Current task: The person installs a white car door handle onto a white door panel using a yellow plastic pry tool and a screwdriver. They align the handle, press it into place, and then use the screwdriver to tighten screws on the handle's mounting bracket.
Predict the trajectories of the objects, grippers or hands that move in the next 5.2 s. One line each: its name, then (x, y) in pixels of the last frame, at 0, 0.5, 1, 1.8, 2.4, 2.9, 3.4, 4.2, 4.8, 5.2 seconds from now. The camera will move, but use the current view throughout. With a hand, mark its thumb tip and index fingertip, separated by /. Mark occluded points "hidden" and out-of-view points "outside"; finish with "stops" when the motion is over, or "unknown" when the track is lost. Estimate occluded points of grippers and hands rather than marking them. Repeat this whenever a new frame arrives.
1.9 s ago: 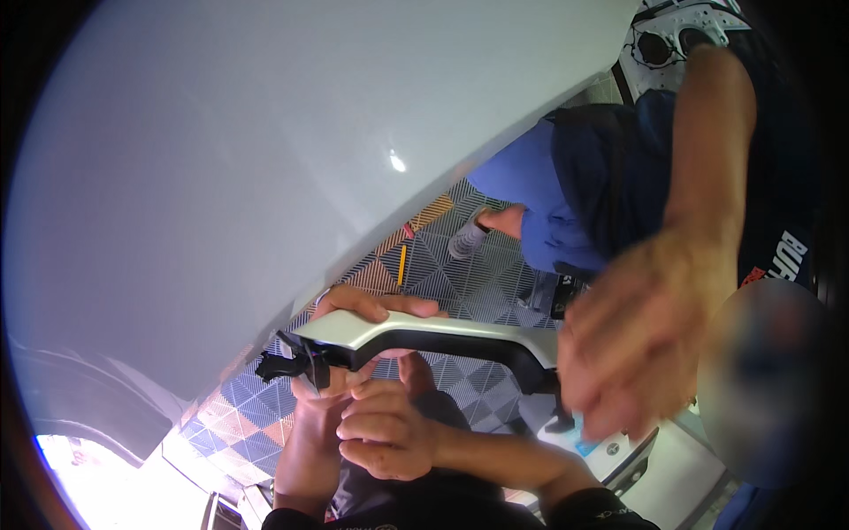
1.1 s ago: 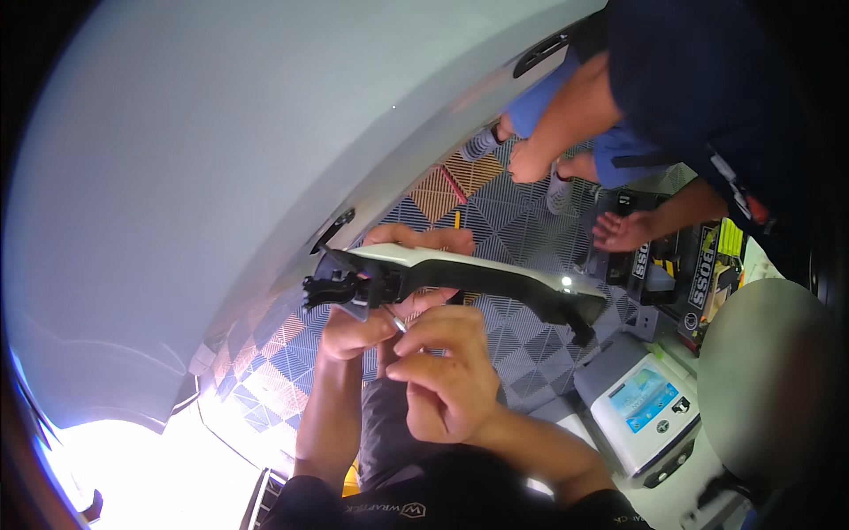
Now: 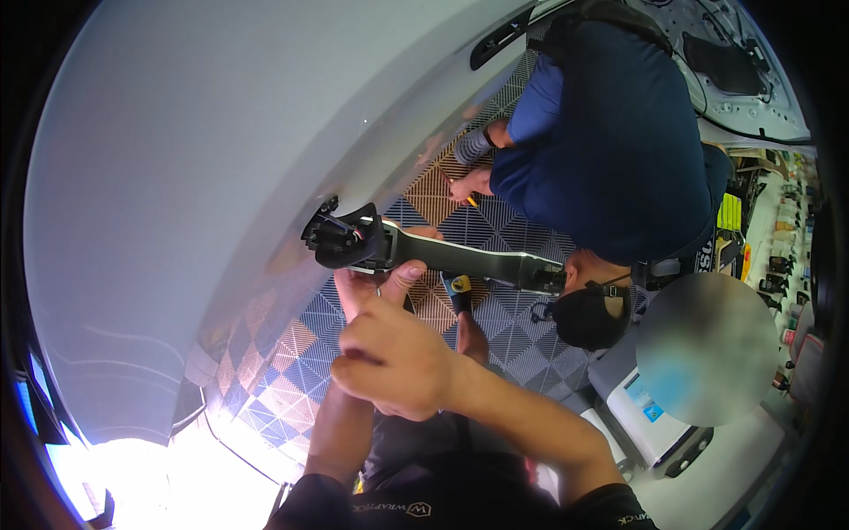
white and black car door handle: (444, 257) (434, 254) (424, 252) (429, 266) (440, 273) (460, 247) (475, 264) (472, 256) hidden hidden
thin metal screwdriver: (378, 291) (364, 287) (350, 280) (362, 319) (344, 305) (386, 257) (365, 260) (378, 267) hidden hidden
left hand: (425, 258)/(394, 224) (425, 258)/(388, 221) (364, 292)/(373, 206) (350, 265)/(378, 223) (353, 249)/(397, 226) (392, 214)/(432, 198) (396, 266)/(416, 237) (505, 328)/(521, 307) (464, 388)/(473, 373) (471, 411)/(477, 402)
right hand: (357, 383)/(346, 368) (355, 374)/(345, 363) (367, 354)/(353, 311) (539, 416)/(532, 397) (603, 313)/(591, 307) (555, 344)/(541, 334) (520, 297)/(511, 314) (530, 287)/(510, 308) unknown

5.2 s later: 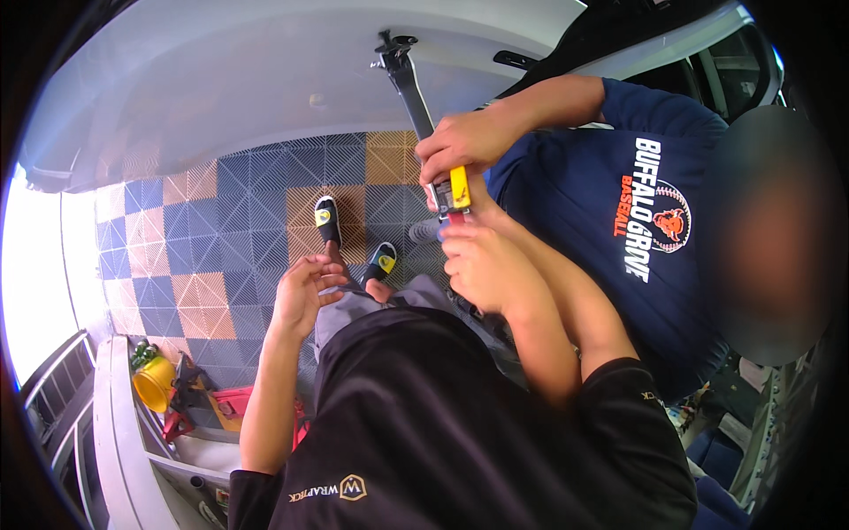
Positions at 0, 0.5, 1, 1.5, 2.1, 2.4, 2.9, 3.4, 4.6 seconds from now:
white and black car door handle: hidden hidden (403, 116) (404, 142) (385, 186) (391, 184) (386, 197) (386, 208) (407, 175)
thin metal screwdriver: hidden hidden (360, 80) (350, 97) (325, 138) (329, 136) (323, 139) (323, 136) (368, 139)
left hand: (315, 262)/(324, 260) (352, 199)/(366, 201) (378, 156)/(392, 168) (431, 181)/(403, 185) (404, 223)/(382, 234) (409, 218)/(388, 228) (404, 223)/(387, 218) (404, 222)/(385, 222) (421, 212)/(407, 224)

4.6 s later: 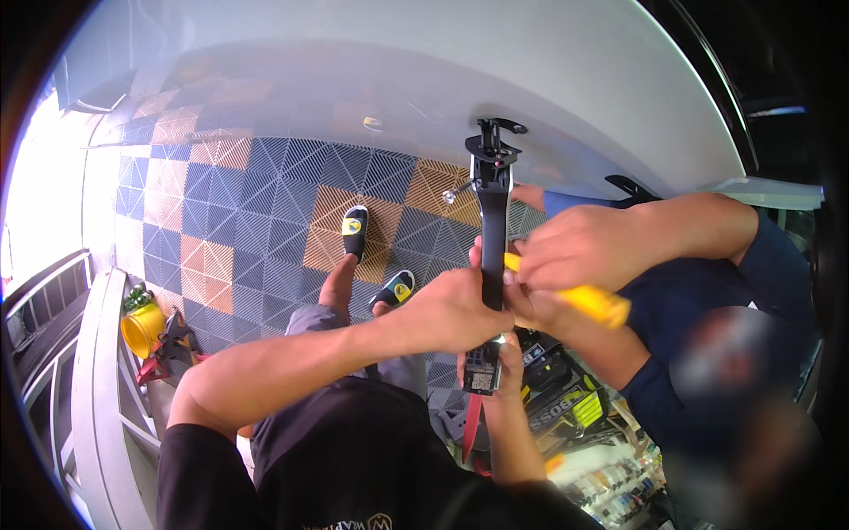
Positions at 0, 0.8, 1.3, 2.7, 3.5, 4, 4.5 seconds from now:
red plastic pry tool: (472, 421) (472, 421) (472, 421) (472, 421) (472, 421) (481, 415) (487, 392)
thin metal screwdriver: (459, 189) (466, 194) (464, 192) (458, 181) (465, 181) (451, 171) (457, 173)
left hand: (505, 315)/(480, 314) (510, 322)/(479, 317) (508, 318)/(480, 314) (519, 310)/(489, 309) (516, 304)/(485, 300) (511, 304)/(489, 296) (504, 287)/(487, 285)
right hand: (507, 340)/(477, 321) (512, 343)/(468, 335) (510, 338)/(466, 332) (508, 331)/(476, 307) (514, 333)/(473, 313) (514, 393)/(477, 367) (461, 395)/(456, 386)

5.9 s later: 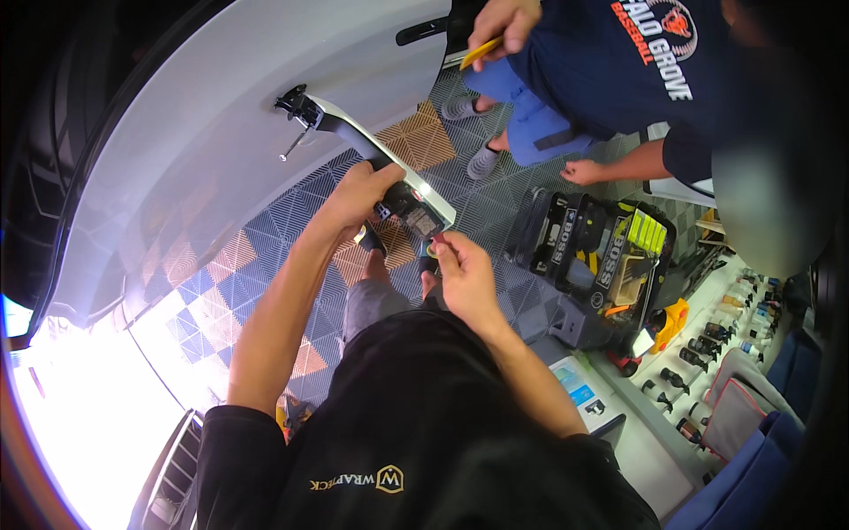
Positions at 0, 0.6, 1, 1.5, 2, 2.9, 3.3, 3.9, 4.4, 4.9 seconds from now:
white and black car door handle: (371, 152) (371, 158) (364, 162) (363, 165) (373, 156) (389, 146) (393, 142) stops
red plastic pry tool: (438, 241) (435, 241) (432, 248) (426, 252) (449, 225) (399, 150) (404, 143) (403, 141) stops
thin metal screwdriver: (295, 143) (291, 141) (289, 141) (288, 141) (297, 135) (298, 106) (298, 99) (301, 107) stops
left hand: (401, 171)/(403, 185) (396, 172)/(398, 188) (393, 179)/(392, 195) (389, 183)/(387, 198) (409, 149)/(408, 183) (382, 154)/(384, 131) (385, 151)/(385, 128) (386, 156)/(386, 132) (385, 157)/(384, 128) (386, 155)/(386, 124)
right hand: (437, 245)/(429, 247) (434, 248)/(427, 247) (433, 257)/(427, 259) (426, 261)/(422, 262) (431, 249)/(466, 207) (478, 173)/(463, 144) (471, 169)/(455, 132) (448, 131)/(449, 120) (440, 130)/(446, 114) (468, 168)/(471, 127)

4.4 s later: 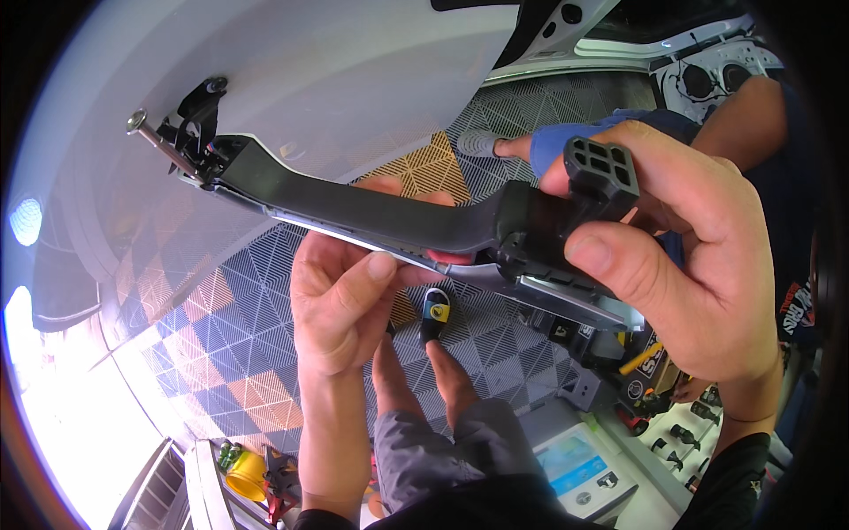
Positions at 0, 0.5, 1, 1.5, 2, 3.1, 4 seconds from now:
white and black car door handle: (398, 225) (411, 226) (430, 212) (422, 197) (440, 193) (484, 288) (466, 279)
red plastic pry tool: (451, 257) (456, 261) (469, 238) (474, 216) (447, 192) (656, 359) (706, 408)
thin metal screwdriver: (163, 146) (163, 152) (158, 145) (172, 117) (206, 87) (247, 172) (235, 118)
left hand: (385, 259)/(387, 179) (389, 256)/(392, 174) (385, 246)/(415, 245) (413, 236)/(404, 186) (404, 224)/(391, 174) (354, 359)/(370, 194) (378, 280)/(376, 143)
right hand: (577, 240)/(564, 174) (619, 357)/(615, 219) (643, 308)/(676, 187) (647, 229)/(624, 149) (589, 150)/(562, 118) (637, 266)/(614, 178) (680, 274)/(673, 175)

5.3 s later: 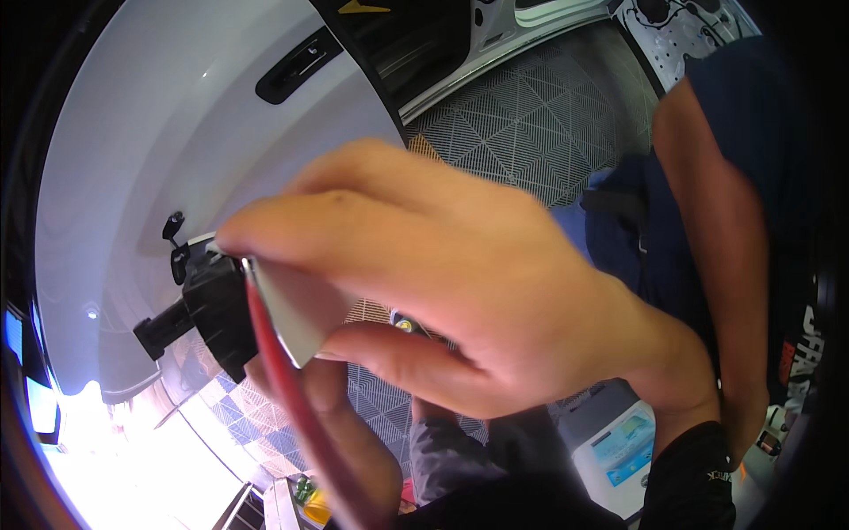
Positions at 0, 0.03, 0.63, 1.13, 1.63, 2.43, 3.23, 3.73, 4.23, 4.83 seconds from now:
white and black car door handle: (239, 302) (237, 311) (275, 304) (278, 285) (265, 301) (280, 296) (288, 283) (288, 285) (278, 290) (274, 293)
red plastic pry tool: (295, 397) (280, 405) (399, 423) (417, 399) (357, 403) (326, 333) (411, 357) (390, 409) (365, 400) (354, 389)
yellow plastic pry tool: hidden hidden hidden hidden hidden hidden hidden (328, 255) (333, 286) (324, 278)
thin metal screwdriver: hidden hidden (176, 308) (184, 286) (186, 274) hidden (223, 272) (244, 280) (225, 306) (227, 306)
left hand: (307, 307)/(255, 262) (304, 305)/(256, 259) (221, 269)/(251, 243) (287, 270)/(292, 247) (287, 301)/(287, 277) (272, 254)/(273, 258) (311, 274)/(305, 263) (316, 294)/(302, 267) (313, 292)/(303, 280) (310, 288)/(296, 282)
right hand: (336, 337)/(267, 256) (333, 340)/(261, 266) (367, 399)/(318, 364) (377, 398)/(371, 344) (530, 318)/(533, 311) (665, 378)/(666, 376) (691, 354)/(692, 337) (282, 292)/(268, 261) (284, 289)/(272, 261) (270, 280)/(258, 259)

